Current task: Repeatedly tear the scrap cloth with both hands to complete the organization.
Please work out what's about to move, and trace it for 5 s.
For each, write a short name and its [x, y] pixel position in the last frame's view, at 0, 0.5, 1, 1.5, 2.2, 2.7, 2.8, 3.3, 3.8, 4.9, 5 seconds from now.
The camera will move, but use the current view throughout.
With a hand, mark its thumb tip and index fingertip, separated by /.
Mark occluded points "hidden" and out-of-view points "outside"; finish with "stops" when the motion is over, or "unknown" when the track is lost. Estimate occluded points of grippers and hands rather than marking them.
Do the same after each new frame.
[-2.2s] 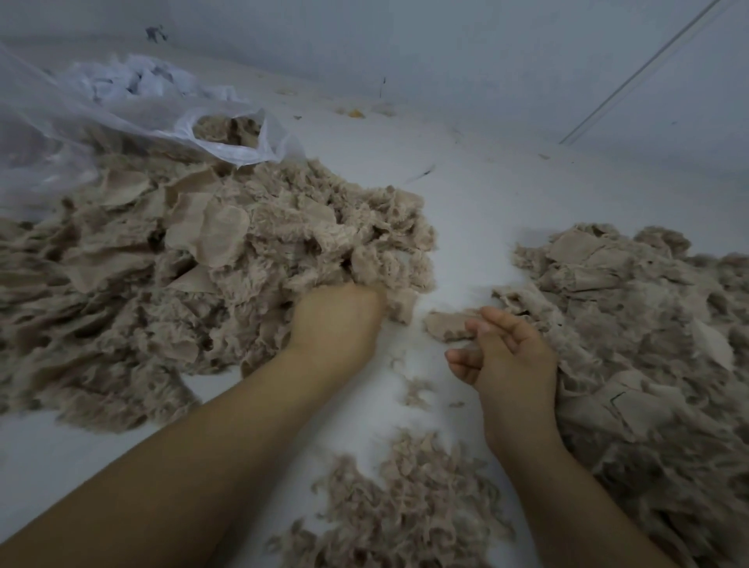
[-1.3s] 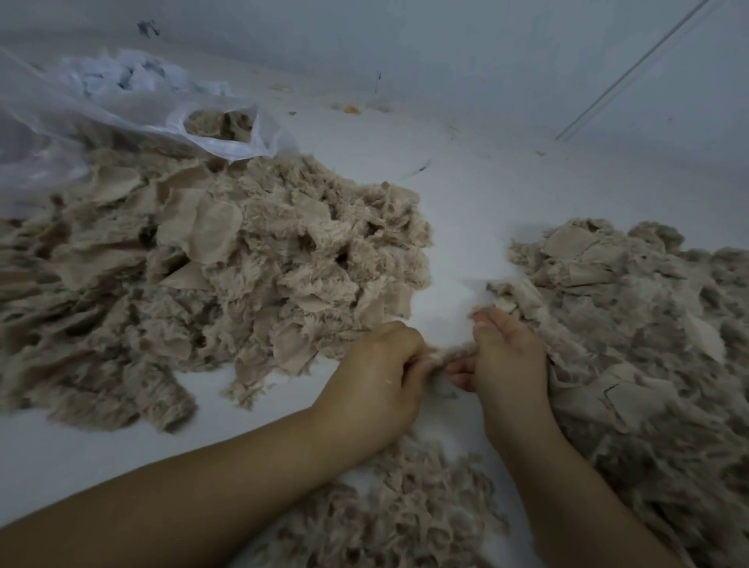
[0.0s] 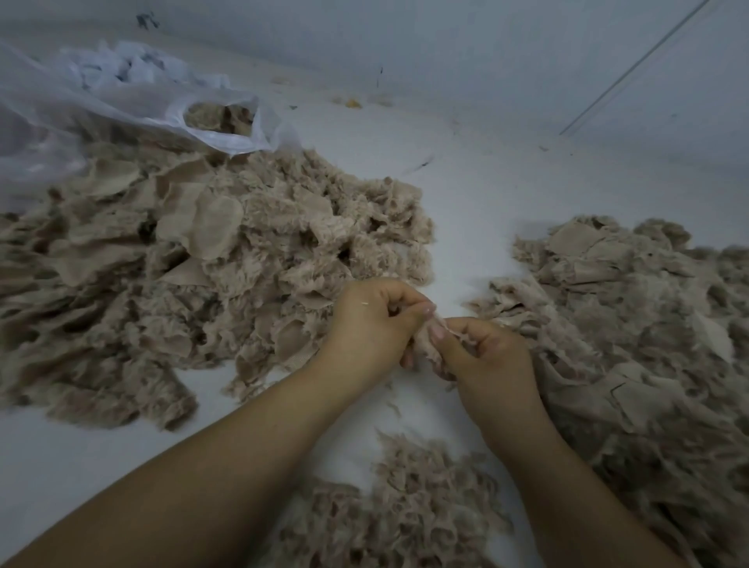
rounded beige cloth scrap: [434, 345] [460, 330] [439, 322] [467, 341] hidden hidden hidden hidden hidden hidden hidden
frayed beige cloth scrap: hidden hidden hidden [384, 302] [452, 335] [438, 313] [441, 317] [435, 319] [429, 319] [438, 345] [437, 352]
left hand: [423, 300]/[430, 314] [456, 368]/[430, 395] [420, 309]/[418, 335] [357, 297]/[361, 288] [424, 322]/[429, 339] [419, 322]/[433, 307] [426, 328]/[438, 313] [441, 325]/[433, 311] [440, 318]/[428, 326] [429, 302]/[424, 337] [429, 299]/[424, 332]
right hand: [435, 325]/[424, 338] [472, 302]/[464, 340] [480, 296]/[443, 335] [499, 309]/[487, 298] [497, 313]/[477, 304] [452, 304]/[443, 333] [448, 313]/[438, 332] [441, 327]/[442, 316] [448, 326]/[440, 315] [445, 316]/[438, 344] [441, 319]/[434, 342]

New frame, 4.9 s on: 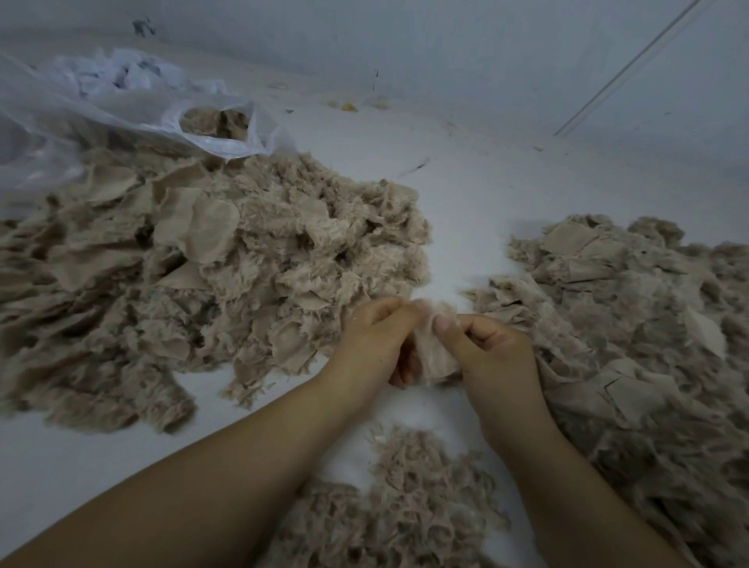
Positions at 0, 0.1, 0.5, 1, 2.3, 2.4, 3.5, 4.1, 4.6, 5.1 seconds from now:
frayed beige cloth scrap: [434, 344] [433, 352] [444, 327] hidden hidden hidden hidden hidden hidden hidden
frayed beige cloth patch: hidden hidden hidden hidden [458, 330] [456, 331] [438, 330] [465, 330] [424, 319] [426, 329]
left hand: [424, 302]/[420, 337] [425, 299]/[421, 332] [436, 341]/[426, 343] [386, 337]/[383, 335] [462, 329]/[438, 329] [454, 330]/[433, 337] [406, 320]/[396, 325] [389, 307]/[376, 311] [420, 319]/[416, 316] [436, 327]/[424, 317]
right hand: [441, 316]/[434, 344] [437, 319]/[431, 341] [452, 310]/[447, 347] [481, 309]/[462, 316] [481, 313]/[479, 298] [475, 317]/[481, 298] [474, 333]/[460, 321] [481, 332]/[477, 303] [450, 316]/[439, 302] [454, 309]/[437, 340]

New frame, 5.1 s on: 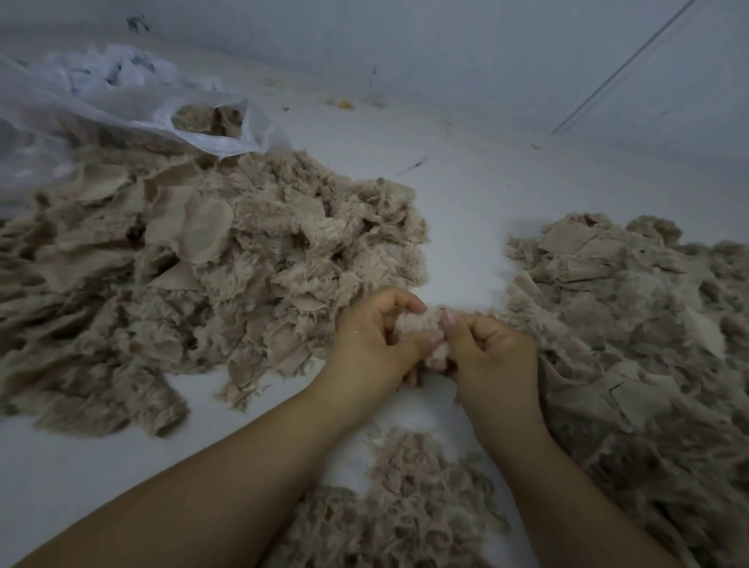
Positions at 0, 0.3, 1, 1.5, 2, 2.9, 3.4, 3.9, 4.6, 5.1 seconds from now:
ragged beige cloth scrap: hidden hidden hidden hidden [437, 333] [438, 329] [417, 318] [427, 323] [432, 334] [446, 328]
left hand: [434, 327]/[422, 317] [385, 279]/[406, 325] [385, 295]/[394, 333] [413, 320]/[405, 330] [355, 304]/[359, 301] [417, 303]/[426, 334] [403, 310]/[389, 324] [426, 315]/[393, 316] [439, 334]/[412, 326] [428, 345]/[422, 338]
right hand: [452, 308]/[434, 341] [435, 320]/[422, 338] [426, 324]/[420, 344] [458, 311]/[445, 331] [448, 330]/[454, 303] [472, 338]/[459, 334] [450, 318]/[431, 321] [428, 326]/[427, 316] [438, 312]/[437, 337] [459, 307]/[459, 332]

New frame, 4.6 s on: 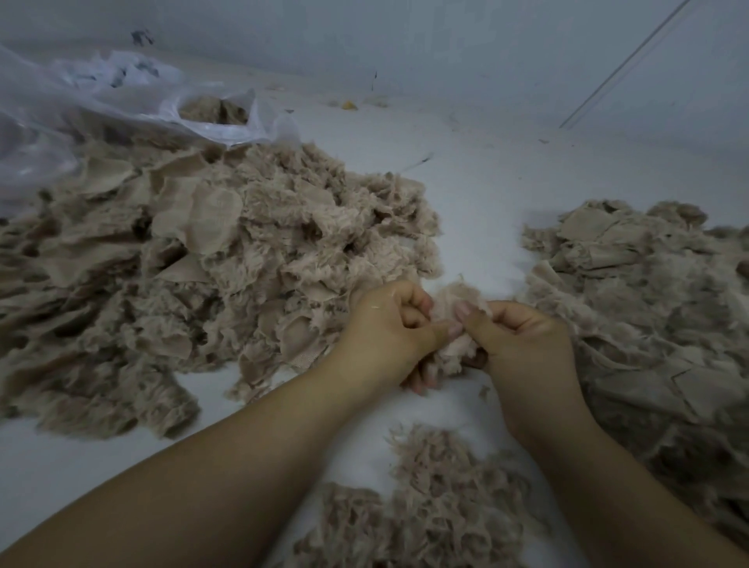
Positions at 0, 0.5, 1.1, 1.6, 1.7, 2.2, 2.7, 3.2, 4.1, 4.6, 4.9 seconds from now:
ragged beige cloth scrap: [454, 324] [468, 318] [471, 318] [462, 324] [455, 323] [453, 317] hidden hidden hidden hidden hidden
crumpled beige cloth scrap: hidden hidden hidden hidden hidden hidden [453, 328] [456, 343] [438, 309] [435, 318] [440, 331]
left hand: [462, 324]/[431, 317] [450, 336]/[443, 328] [485, 358]/[456, 381] [474, 311]/[443, 345] [460, 306]/[433, 304] [395, 301]/[402, 285] [411, 310]/[420, 308] [410, 328]/[423, 326] [394, 304]/[408, 294] [411, 321]/[429, 300] [443, 291]/[436, 304]
right hand: [459, 300]/[459, 327] [481, 295]/[482, 321] [474, 296]/[476, 317] [459, 309]/[464, 320] [456, 307]/[458, 326] [476, 305]/[465, 295] [483, 319]/[477, 298] [480, 310]/[485, 296] [475, 307]/[469, 316] [448, 310]/[447, 304] [437, 316]/[439, 321]

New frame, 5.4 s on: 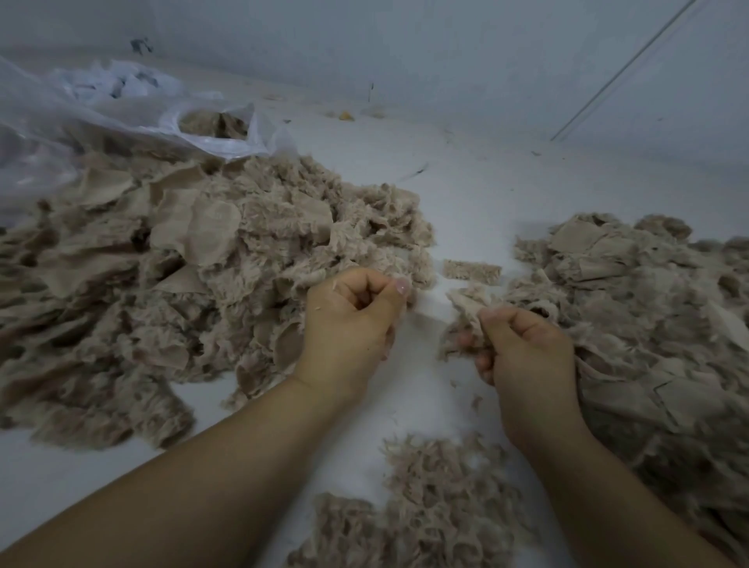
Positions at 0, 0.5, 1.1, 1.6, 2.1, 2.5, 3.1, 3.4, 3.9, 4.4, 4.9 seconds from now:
crumpled beige cloth scrap: [467, 320] [444, 327] [467, 315] [466, 328] [440, 332] [459, 332] hidden hidden hidden hidden hidden
rectangular beige cloth strip: [472, 272] [472, 272] [472, 272] [472, 272] [472, 272] [472, 272] [501, 274] [485, 297] [434, 314] [435, 322] [435, 335]
left hand: [401, 279]/[401, 311] [452, 337]/[434, 360] [473, 348]/[435, 375] [456, 320]/[443, 340] [423, 300]/[413, 340] [376, 306]/[389, 311] [473, 280]/[483, 272] [457, 307]/[457, 317] [423, 326]/[421, 313] [419, 307]/[419, 307] [420, 315]/[417, 330]
right hand: [483, 307]/[475, 328] [460, 304]/[456, 346] [464, 304]/[454, 342] [486, 294]/[451, 322] [448, 308]/[437, 346] [480, 309]/[455, 316] [496, 305]/[467, 312] [478, 311]/[466, 298] [443, 318]/[448, 296] [452, 302]/[442, 313] [444, 324]/[437, 300]

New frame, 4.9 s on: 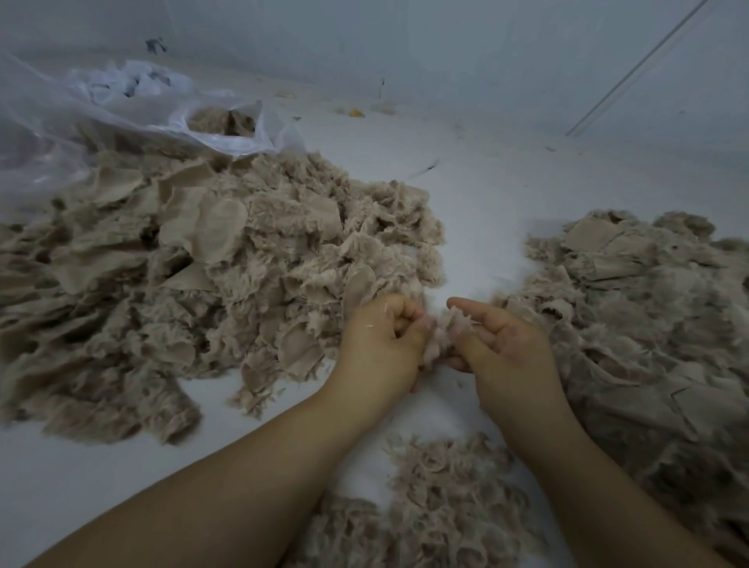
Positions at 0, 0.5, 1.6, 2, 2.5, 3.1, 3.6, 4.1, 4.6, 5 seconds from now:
rectangular beige cloth strip: [442, 335] [438, 346] [479, 327] hidden hidden hidden hidden hidden hidden hidden
round pale cloth scrap: hidden hidden hidden [474, 324] [469, 312] [445, 299] [481, 304] hidden hidden hidden
clump of frayed beige cloth: hidden hidden hidden hidden hidden [453, 369] [453, 369] [453, 369] [467, 366] [470, 350]
left hand: [428, 314]/[424, 330] [421, 301]/[410, 342] [382, 335]/[393, 325] [433, 324]/[449, 327] [440, 309]/[468, 305] [413, 289]/[440, 273] [419, 303]/[447, 306] [433, 282]/[430, 310] [456, 312]/[450, 290] [427, 302]/[442, 315]
right hand: [451, 323]/[445, 298] [452, 336]/[451, 303] [517, 313]/[522, 291] [506, 310]/[506, 297] [481, 303]/[462, 292] [505, 296]/[482, 331] [505, 290]/[495, 334] [501, 290]/[474, 334] [507, 291]/[480, 316] [525, 289]/[497, 320]

